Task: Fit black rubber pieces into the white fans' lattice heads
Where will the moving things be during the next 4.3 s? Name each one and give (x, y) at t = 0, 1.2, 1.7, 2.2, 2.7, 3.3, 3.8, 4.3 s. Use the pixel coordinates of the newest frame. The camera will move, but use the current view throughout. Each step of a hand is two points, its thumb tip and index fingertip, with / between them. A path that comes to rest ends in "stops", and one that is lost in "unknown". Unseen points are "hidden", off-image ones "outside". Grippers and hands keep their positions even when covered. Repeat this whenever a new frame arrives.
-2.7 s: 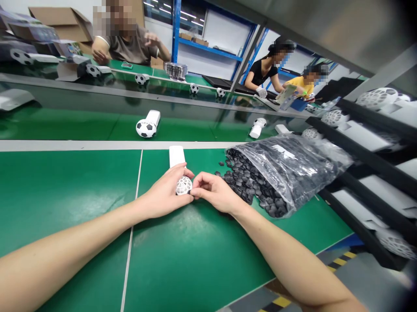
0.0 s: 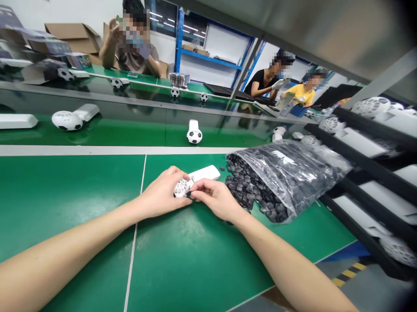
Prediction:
white soccer-ball handheld fan: (195, 180) (197, 180) (151, 125) (240, 137) stops
white soccer-ball handheld fan: (75, 117) (75, 117) (75, 117) (116, 112) (153, 175) (189, 184) (187, 184) (179, 193)
left hand: (191, 201)/(191, 184) (186, 198)/(191, 185) (161, 136)/(157, 131) (127, 127)/(124, 122) (149, 196)/(165, 175) (197, 188)/(199, 177) (200, 183)/(198, 184) (187, 191)/(191, 165)
right hand: (192, 194)/(191, 193) (189, 189)/(193, 193) (224, 182)/(222, 180) (228, 181)/(225, 183) (234, 178)/(226, 179) (208, 177)/(211, 176) (203, 187)/(200, 179) (205, 182)/(202, 183)

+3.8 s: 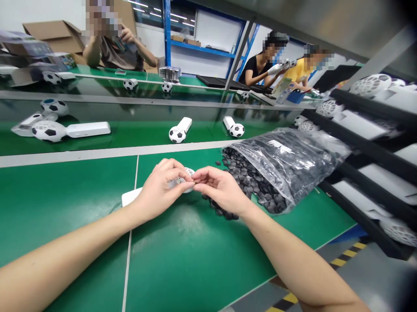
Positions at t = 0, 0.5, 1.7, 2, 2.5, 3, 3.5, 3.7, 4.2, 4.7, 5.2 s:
white soccer-ball handheld fan: (166, 186) (158, 198) (181, 183) (170, 180) (163, 180) (163, 181) (172, 175) (176, 174) stops
black rubber pentagon piece: (195, 182) (196, 179) (183, 190) (176, 189) (176, 188) hidden hidden hidden hidden hidden hidden
black rubber pentagon piece: hidden hidden hidden hidden (193, 185) (190, 188) (180, 193) (180, 192) (170, 190) (172, 191) hidden
black rubber pentagon piece: hidden hidden hidden hidden hidden hidden hidden hidden (200, 182) (187, 193) (186, 190)
left hand: (192, 181)/(191, 181) (181, 189)/(184, 163) (175, 189)/(186, 169) (168, 185)/(190, 170) (195, 196)/(187, 171) (194, 192)/(188, 175) (184, 199)/(187, 172) (188, 198)/(189, 175) (182, 200)/(192, 177) (190, 201)/(193, 178) (189, 196)/(192, 181)
right hand: (195, 184)/(192, 177) (198, 180)/(195, 180) (223, 167)/(221, 168) (218, 174)/(216, 177) (196, 184)/(193, 186) (189, 190)/(193, 177) (213, 173)/(212, 173) (209, 181)/(207, 178) (203, 182)/(198, 179) (192, 192)/(186, 194) (186, 192)/(193, 181)

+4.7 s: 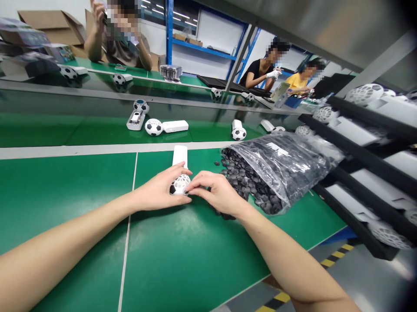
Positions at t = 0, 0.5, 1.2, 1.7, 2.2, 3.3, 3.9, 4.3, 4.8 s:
white soccer-ball handheld fan: (180, 171) (181, 170) (181, 165) (182, 175) (185, 173) (147, 110) stops
white soccer-ball handheld fan: (137, 114) (137, 114) (137, 114) (137, 114) (137, 114) (190, 111) (167, 156) (144, 188) (163, 185)
black rubber pentagon piece: (187, 192) (186, 189) (169, 187) (167, 187) hidden hidden hidden hidden hidden
black rubber pentagon piece: hidden hidden hidden (191, 181) (183, 186) hidden hidden hidden hidden
left hand: (189, 200)/(193, 177) (188, 195)/(192, 180) (170, 193)/(186, 177) (167, 193)/(187, 175) (182, 189)/(186, 178) (194, 124)/(186, 116) (143, 151)/(152, 162) (127, 185)/(121, 180) (179, 194)/(184, 164)
right hand: (192, 190)/(186, 193) (186, 190)/(193, 180) (204, 184)/(205, 183) (193, 183)/(189, 184) (184, 186)/(185, 187) (215, 180)/(206, 183) (198, 182)/(199, 184) (200, 179)/(200, 175) (192, 187)/(188, 190)

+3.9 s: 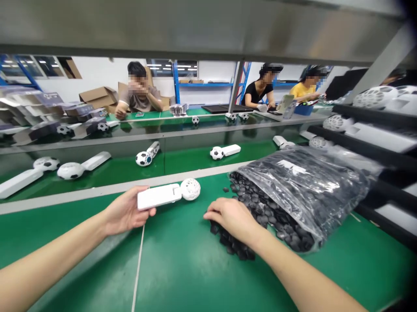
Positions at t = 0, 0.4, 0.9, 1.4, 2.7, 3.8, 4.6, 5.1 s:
white soccer-ball handheld fan: (169, 194) (146, 232) (164, 227) (157, 229) (67, 239) (84, 236) stops
white soccer-ball handheld fan: (83, 166) (83, 166) (83, 166) (83, 166) (83, 166) (182, 216) (174, 217) (176, 216)
black rubber pentagon piece: hidden hidden hidden hidden hidden (205, 204) (196, 216) (195, 215)
left hand: (152, 188)/(160, 197) (138, 224)/(134, 217) (188, 230)/(191, 196) (191, 235)/(192, 198) (110, 230)/(128, 197) (201, 227)/(194, 204) (201, 222)/(199, 197) (200, 220)/(198, 197)
right hand: (206, 214)/(208, 217) (209, 211)/(208, 206) (198, 223)/(194, 226) (186, 229)/(184, 234) (201, 212)/(197, 213) (207, 205)/(206, 205) (197, 218)/(198, 198) (199, 213)/(197, 195)

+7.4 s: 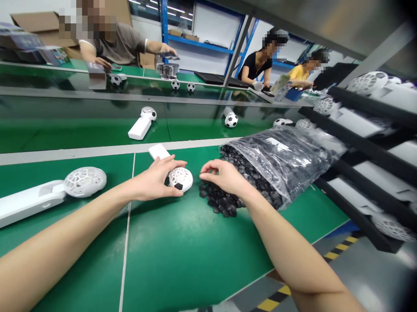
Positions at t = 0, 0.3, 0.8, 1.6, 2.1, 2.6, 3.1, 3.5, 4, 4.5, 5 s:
white soccer-ball handheld fan: (171, 169) (176, 168) (180, 169) (178, 166) (182, 168) (182, 164) (186, 167) stops
black rubber pentagon piece: hidden hidden (201, 177) (187, 183) (183, 182) (178, 180) (175, 180) (173, 181) (173, 181) (174, 182) hidden
black rubber pentagon piece: hidden hidden hidden hidden hidden hidden hidden (204, 180) (192, 175) (189, 179) (186, 180)
left hand: (187, 195)/(187, 167) (185, 193)/(191, 170) (180, 193)/(192, 169) (190, 189)/(192, 174) (186, 188)/(189, 171) (184, 185)/(184, 166) (182, 186)/(187, 166) (180, 186)/(188, 167) (179, 186)/(188, 168) (188, 186)/(188, 169) (186, 183)/(187, 170)
right hand: (198, 178)/(200, 176) (202, 183)/(201, 181) (201, 180)/(200, 178) (188, 184)/(191, 176) (208, 158)/(208, 159) (212, 183)/(212, 182) (204, 183)/(203, 182) (205, 181)/(205, 181) (198, 176)/(191, 176) (191, 179)/(190, 178) (187, 181)/(190, 179)

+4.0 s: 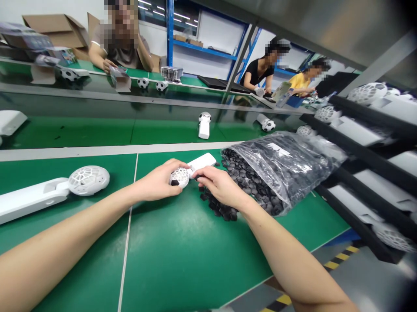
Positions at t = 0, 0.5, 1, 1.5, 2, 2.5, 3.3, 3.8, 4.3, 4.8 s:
white soccer-ball handheld fan: (57, 192) (57, 192) (57, 192) (57, 192) (57, 192) (115, 184) (168, 183) (177, 183) (169, 170) (169, 169)
white soccer-ball handheld fan: (192, 171) (192, 170) (193, 170) (194, 170) (166, 123) stops
black rubber pentagon piece: hidden hidden hidden hidden hidden hidden (187, 181) (189, 188) (176, 180) (175, 180)
left hand: (181, 188)/(190, 171) (189, 188)/(191, 171) (188, 185)/(189, 172) (189, 182)/(190, 170) (160, 136)/(152, 117) (140, 192)/(137, 165) (190, 186)/(189, 163) (186, 190)/(190, 165) (170, 174)/(192, 166) (171, 177)/(191, 165)
right hand: (200, 179)/(193, 178) (193, 181)/(192, 180) (188, 183)/(192, 181) (188, 180)/(195, 177) (201, 190)/(198, 191) (202, 184)/(200, 189) (190, 183)/(195, 173) (207, 164)/(207, 161) (214, 164)/(210, 162) (200, 174)/(194, 174)

